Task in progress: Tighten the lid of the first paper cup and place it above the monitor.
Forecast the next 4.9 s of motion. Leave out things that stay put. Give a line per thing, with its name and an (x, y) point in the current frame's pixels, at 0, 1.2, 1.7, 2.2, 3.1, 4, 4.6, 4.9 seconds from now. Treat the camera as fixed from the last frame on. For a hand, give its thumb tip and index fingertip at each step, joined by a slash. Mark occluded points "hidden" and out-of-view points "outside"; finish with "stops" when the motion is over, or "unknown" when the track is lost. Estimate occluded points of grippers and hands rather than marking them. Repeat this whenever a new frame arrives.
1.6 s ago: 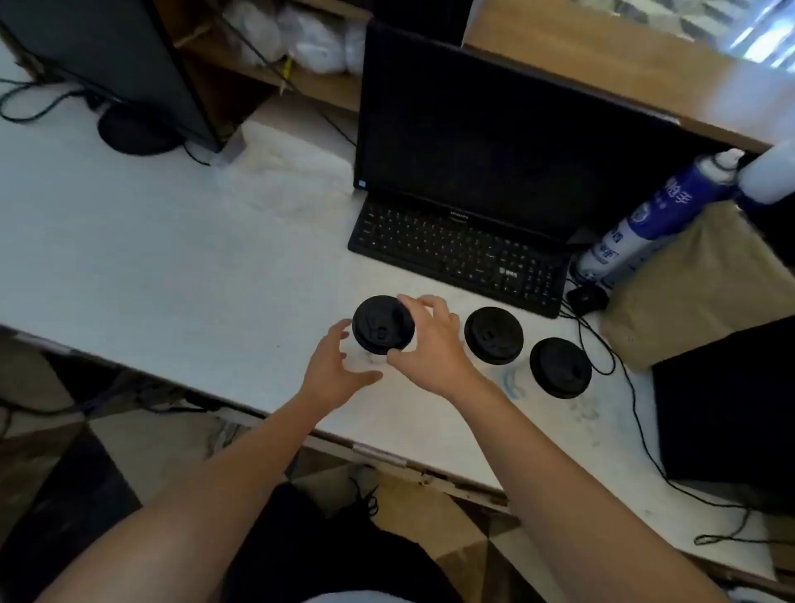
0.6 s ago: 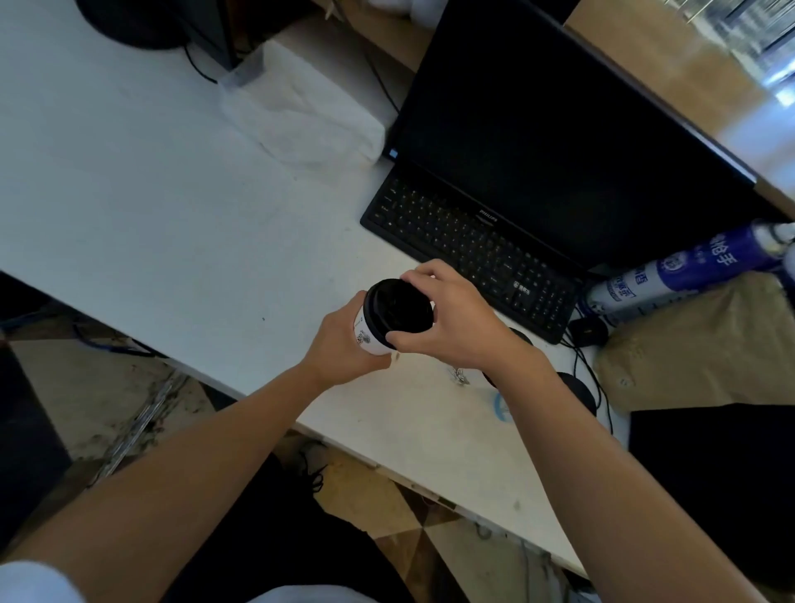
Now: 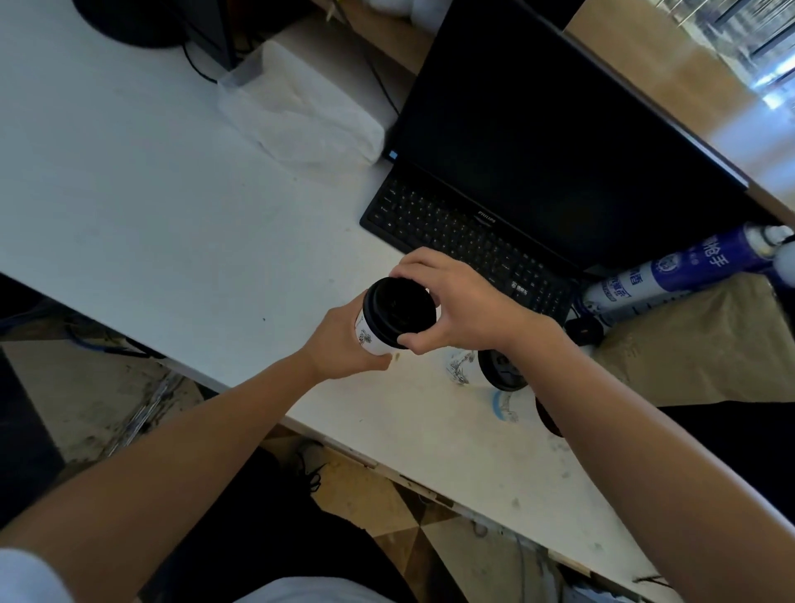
white paper cup with black lid: (393, 318) (390, 327) (388, 327) (389, 326) (384, 333) (377, 334) stops
left hand: (394, 357)/(395, 300) (363, 300)/(382, 297) (368, 298)/(370, 276) (360, 307)/(382, 285) (358, 303)/(364, 306) (349, 303)/(346, 290) (344, 310)/(348, 315) (342, 312)/(362, 299)
right hand: (398, 339)/(389, 283) (425, 319)/(417, 309) (429, 317)/(412, 309) (429, 321)/(426, 302) (428, 330)/(405, 334) (420, 333)/(436, 315) (415, 333)/(406, 318) (417, 334)/(405, 315)

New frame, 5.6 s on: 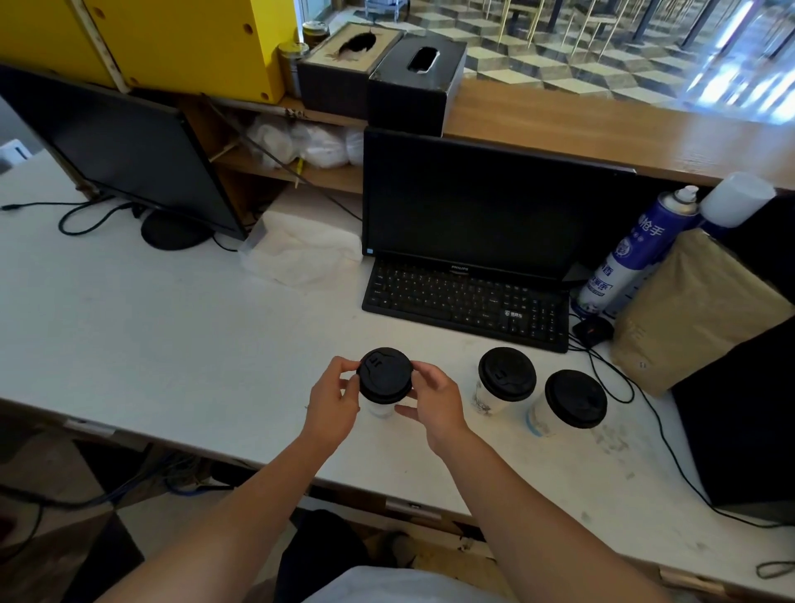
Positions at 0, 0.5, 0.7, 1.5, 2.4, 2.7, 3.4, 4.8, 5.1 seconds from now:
white paper cup with black lid: (384, 382) (389, 381) (389, 384) (408, 368) (416, 333) (421, 281) (436, 255) (494, 64) (513, 59)
left hand: (354, 374)/(363, 369) (363, 382)/(363, 349) (360, 370)/(361, 346) (379, 425)/(329, 387) (384, 434)/(327, 396) (386, 435)/(329, 395) (410, 271)/(433, 245) (510, 72)/(484, 33) (509, 78)/(500, 31)
right hand: (416, 373)/(405, 365) (422, 370)/(406, 362) (417, 371)/(402, 364) (409, 401)/(402, 340) (423, 354)/(394, 318) (415, 303)/(406, 251) (432, 260)/(433, 220) (502, 78)/(502, 46) (526, 74)/(525, 45)

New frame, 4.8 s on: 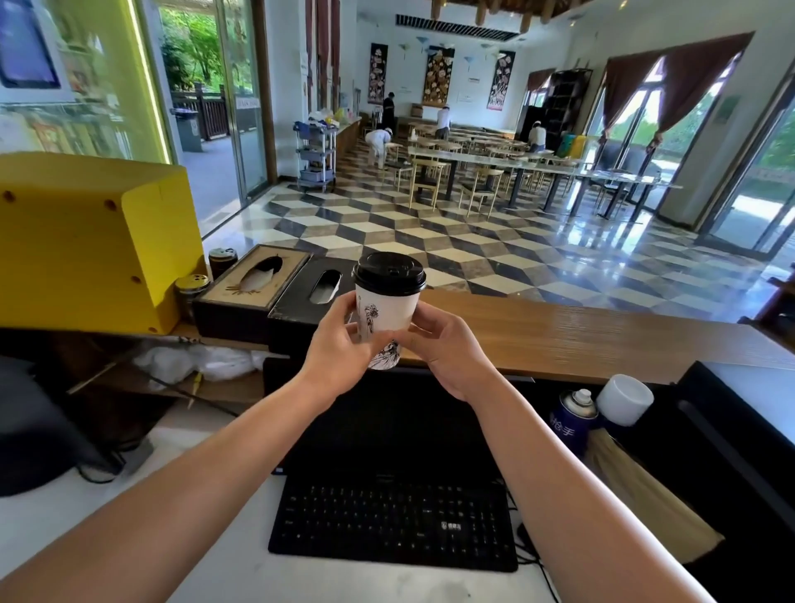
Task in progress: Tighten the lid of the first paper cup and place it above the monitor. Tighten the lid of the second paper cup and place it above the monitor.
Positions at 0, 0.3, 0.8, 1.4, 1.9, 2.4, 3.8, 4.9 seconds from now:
white paper cup with black lid: (386, 310) (404, 300) (417, 287) (407, 309) stops
left hand: (397, 332)/(371, 294) (399, 330)/(386, 287) (405, 311)/(412, 280) (388, 341)/(396, 297) (392, 341)/(382, 315) (429, 366)/(426, 337) outside outside
right hand: (391, 335)/(388, 304) (415, 323)/(410, 297) (426, 305)/(422, 290) (415, 332)/(412, 319) (420, 332)/(444, 318) (460, 370)/(467, 343) outside outside/(361, 599)

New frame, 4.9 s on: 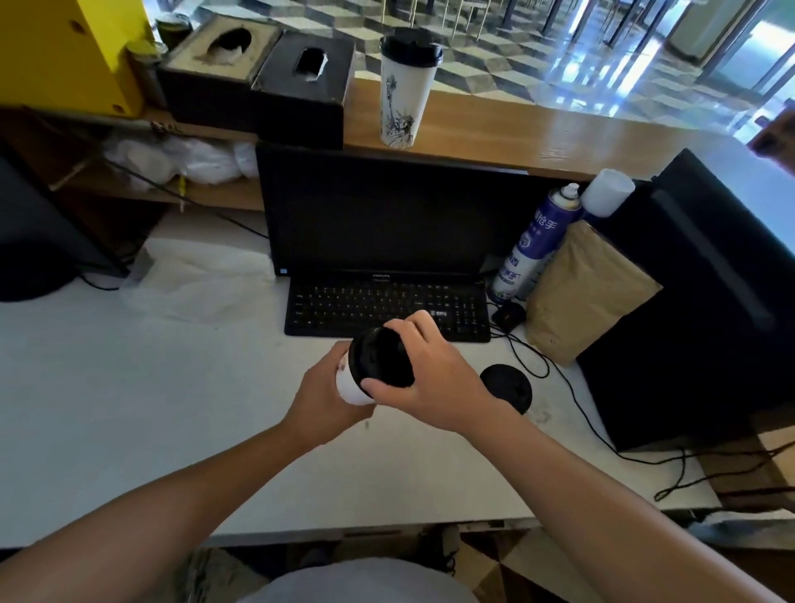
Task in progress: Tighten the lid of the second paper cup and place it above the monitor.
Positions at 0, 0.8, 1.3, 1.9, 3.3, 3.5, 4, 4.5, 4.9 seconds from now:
white paper cup with black lid: (370, 367) (340, 381) (344, 398) (351, 401) (352, 412) (353, 410) (344, 417) stops
left hand: (384, 400)/(374, 349) (368, 422)/(348, 363) (358, 433)/(345, 376) (356, 423)/(352, 369) (328, 384)/(339, 376) (333, 396)/(341, 373) (313, 390)/(316, 396) (313, 391)/(313, 395) (312, 395)/(313, 365)
right hand: (364, 381)/(382, 326) (342, 387)/(371, 320) (354, 375)/(374, 347) (359, 387)/(383, 354) (386, 389)/(377, 398) (388, 394)/(377, 401) (378, 400)/(365, 400) (380, 393)/(365, 403) (377, 386)/(371, 405)

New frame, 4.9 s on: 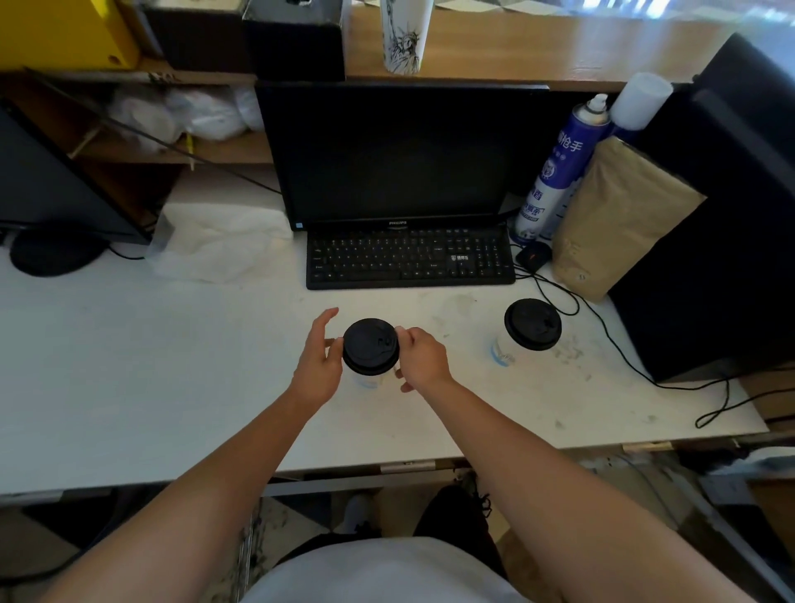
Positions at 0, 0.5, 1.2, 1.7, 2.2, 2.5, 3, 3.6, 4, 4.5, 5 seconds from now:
white paper cup with black lid: (370, 352) (371, 348) (370, 352) (370, 351) (367, 349) (364, 353) (368, 356) (366, 355) (364, 352) (367, 351) (369, 319)
left hand: (337, 339)/(335, 310) (341, 334)/(340, 322) (337, 335)/(340, 334) (338, 339)/(343, 318) (334, 334)/(334, 327) (334, 330)/(334, 329) (334, 350)/(343, 316) (333, 335)/(340, 335) (332, 337)/(336, 329) (343, 347)/(349, 326) (342, 297)/(352, 300)
right hand: (401, 327)/(396, 347) (404, 340)/(394, 337) (399, 333)/(390, 342) (403, 332)/(406, 334) (399, 340)/(387, 345) (396, 337)/(383, 347) (396, 323)/(393, 339) (395, 345)/(384, 341) (398, 339)/(384, 343) (392, 326)/(379, 334) (368, 341)/(372, 287)

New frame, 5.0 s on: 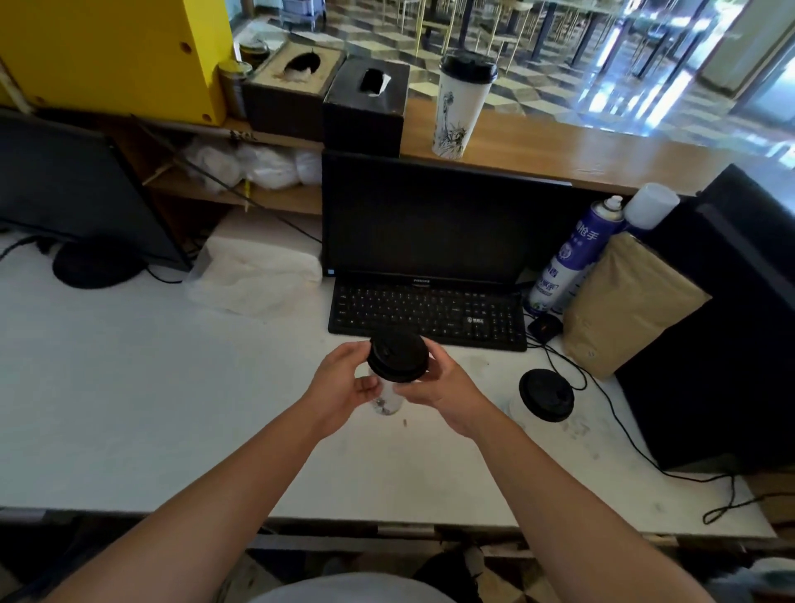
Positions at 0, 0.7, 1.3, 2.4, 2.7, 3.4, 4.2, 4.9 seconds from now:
white paper cup with black lid: (395, 369) (416, 356) (430, 322) (430, 345) (442, 349) (546, 198) (544, 95) (526, 115)
left hand: (372, 345)/(380, 349) (336, 442)/(288, 403) (334, 440)/(289, 407) (336, 447)/(306, 403) (396, 399)/(398, 364) (544, 226)/(541, 187) (524, 132)/(545, 85) (509, 146)/(503, 110)
right hand: (392, 391)/(401, 339) (409, 386)/(415, 330) (434, 365)/(393, 334) (426, 372)/(443, 324) (443, 367)/(449, 323) (549, 214)/(546, 188) (546, 108)/(548, 86) (534, 134)/(528, 116)

